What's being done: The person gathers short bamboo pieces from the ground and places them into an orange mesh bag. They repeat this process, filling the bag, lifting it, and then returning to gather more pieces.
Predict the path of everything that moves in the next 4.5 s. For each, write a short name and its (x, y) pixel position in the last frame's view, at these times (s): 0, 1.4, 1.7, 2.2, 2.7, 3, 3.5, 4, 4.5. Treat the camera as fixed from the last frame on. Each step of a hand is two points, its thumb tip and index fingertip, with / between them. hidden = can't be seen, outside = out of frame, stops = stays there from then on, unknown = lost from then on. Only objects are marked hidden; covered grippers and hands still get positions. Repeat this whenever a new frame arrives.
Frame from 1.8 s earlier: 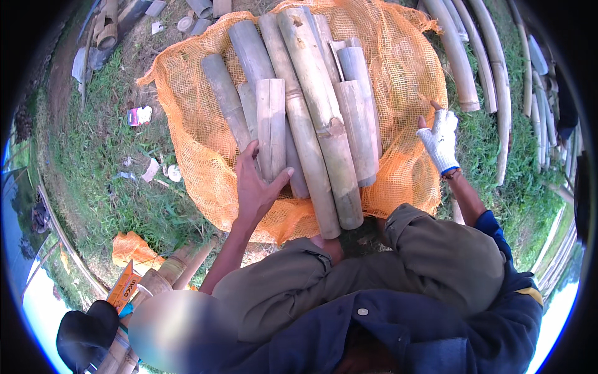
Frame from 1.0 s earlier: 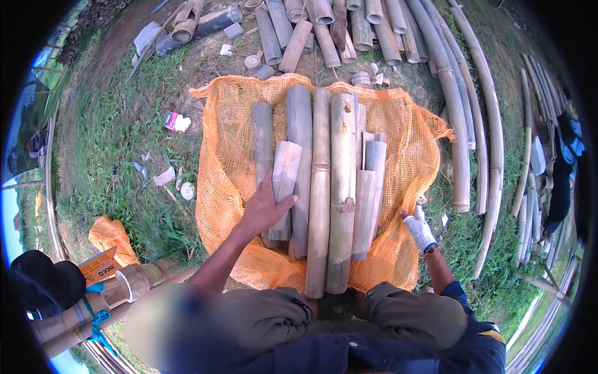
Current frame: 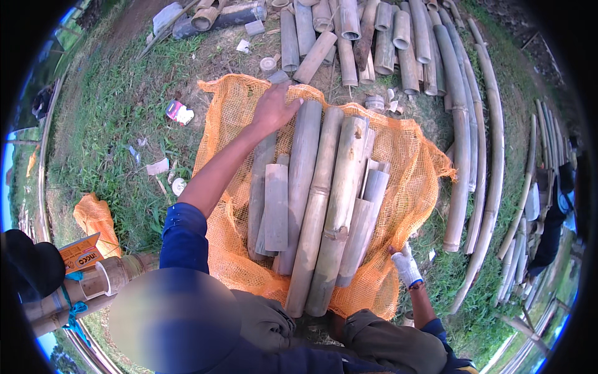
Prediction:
orange mesh bag: (322, 196) (312, 211) (304, 212) (311, 205) (311, 241) (313, 238) (310, 231) (304, 234) (305, 222)
left hand: (300, 102)/(286, 80) (273, 203)/(243, 172) (218, 196)/(202, 190) (337, 248)/(346, 238) (330, 215)/(361, 220) (336, 205)/(348, 199) (311, 148)/(315, 148) (300, 153)/(303, 152) (229, 191)/(226, 187)
right hand: (389, 249)/(395, 239) (387, 239)/(397, 219) (379, 232)/(387, 215) (344, 235)/(340, 227) (334, 256)/(336, 235) (330, 269)/(338, 257) (304, 297)/(305, 284) (282, 320)/(277, 291) (278, 287)/(274, 271)

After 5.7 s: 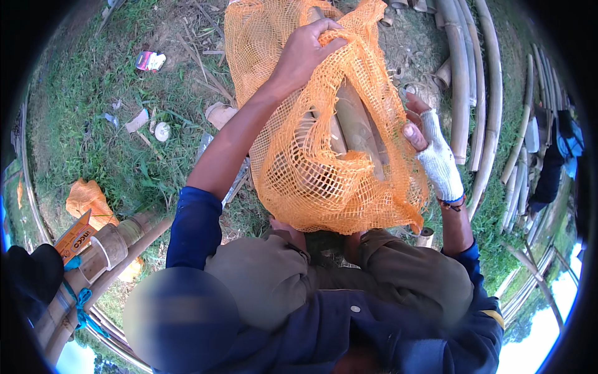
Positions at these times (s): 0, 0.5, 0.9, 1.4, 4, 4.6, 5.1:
orange mesh bag: (322, 117) (315, 155) (319, 139) (317, 116) (358, 76) (322, 77) (310, 72)
bunch of cut bamboo pieces: (332, 117) (332, 117) (332, 117) (332, 117) (336, 77) (280, 88) (265, 94)
left hand: (346, 41)/(340, 33) (363, 62)/(357, 41) (361, 61)/(362, 46) (335, 84)/(342, 48) (316, 120)/(329, 95) (345, 106)/(333, 89) (364, 64)/(337, 45)
right hand: (403, 126)/(411, 99) (324, 124)/(325, 113) (377, 74)/(346, 78) (350, 126)/(355, 94) (368, 145)/(362, 77) (395, 86)/(376, 58) (359, 102)/(358, 72)

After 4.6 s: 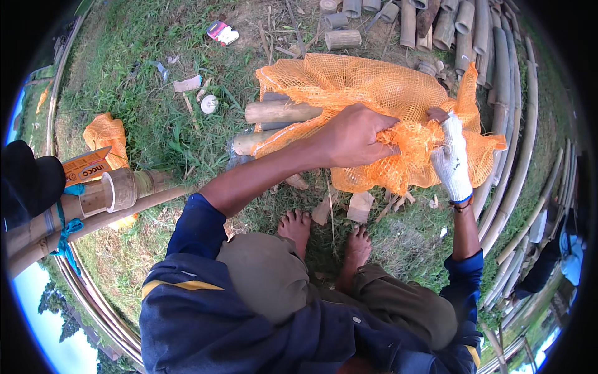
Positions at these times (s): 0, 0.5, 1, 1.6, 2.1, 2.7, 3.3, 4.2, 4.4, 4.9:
orange mesh bag: (383, 117) (374, 108) (381, 119) (384, 118) (384, 120) (395, 115) (395, 129) hidden hidden hidden
bunch of cut bamboo pieces: (346, 112) (331, 111) (347, 111) (351, 113) (360, 113) (377, 113) (378, 129) hidden hidden hidden
left hand: (397, 151)/(391, 132) (425, 121)/(408, 95) (267, 100)/(253, 91) (277, 139)/(258, 132) (306, 120)/(302, 102) (317, 73)/(316, 73) (316, 151)/(310, 148) unknown
right hand: (439, 147)/(433, 118) (404, 151)/(412, 123) (423, 143)/(418, 137) (415, 145)/(419, 131) (421, 149)/(424, 125) (410, 153)/(423, 120) (418, 181)/(422, 162) unknown

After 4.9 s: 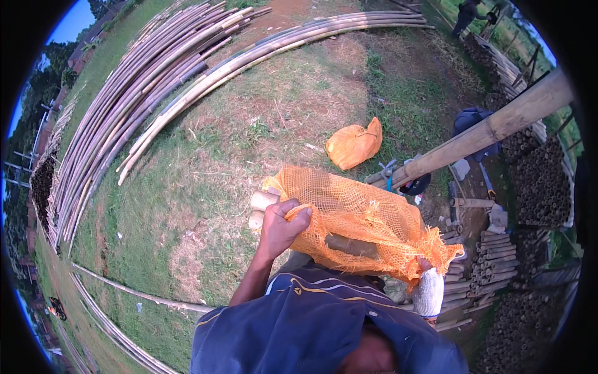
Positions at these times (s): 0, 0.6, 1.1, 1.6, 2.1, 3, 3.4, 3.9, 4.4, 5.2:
orange mesh bag: (353, 223) (316, 110) (284, 45) (283, 1) outside outside outside outside outside outside
bunch of cut bamboo pieces: (341, 215) (310, 108) (278, 44) (280, 1) outside outside outside outside outside outside
left hand: (306, 208)/(302, 219) (238, 114)/(240, 121) (253, 42)/(254, 47) (248, 4)/(248, 6) outside outside outside outside outside outside
right hand: (412, 277)/(415, 254) (361, 147)/(352, 131) (330, 53)/(329, 54) (303, 7)/(302, 9) outside outside outside outside outside outside

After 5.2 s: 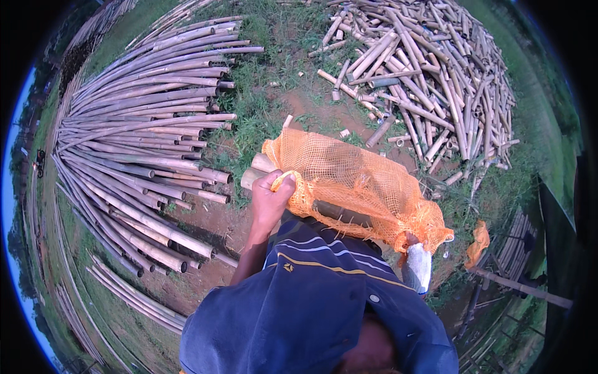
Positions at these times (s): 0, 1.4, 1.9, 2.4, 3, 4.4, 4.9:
orange mesh bag: (350, 192) outside outside outside outside outside outside
bunch of cut bamboo pieces: (336, 182) outside outside outside outside outside outside
left hand: (291, 178)/(289, 190) outside/(255, 0) outside outside outside outside outside
right hand: (400, 241)/(398, 230) outside outside outside outside outside outside

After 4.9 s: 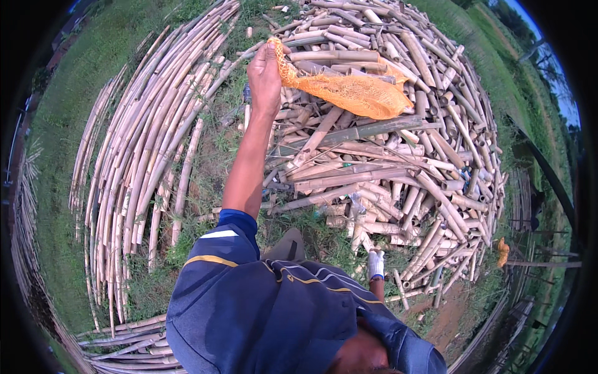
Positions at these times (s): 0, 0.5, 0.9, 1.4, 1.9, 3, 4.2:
orange mesh bag: (350, 92) (343, 132) (355, 145) (360, 190) (384, 224) (329, 152) (300, 297)
left hand: (277, 45)/(294, 54) (360, 190)/(364, 205) (353, 225)/(359, 230) (340, 169)/(345, 173) (436, 160)/(438, 155) outside (465, 345)/(519, 270)
right hand: (371, 252)/(372, 252) (368, 238)/(362, 240) (377, 161)/(367, 160) (373, 258)/(378, 246) (379, 300)/(376, 292) (344, 354)/(345, 350) (369, 265)/(366, 258)

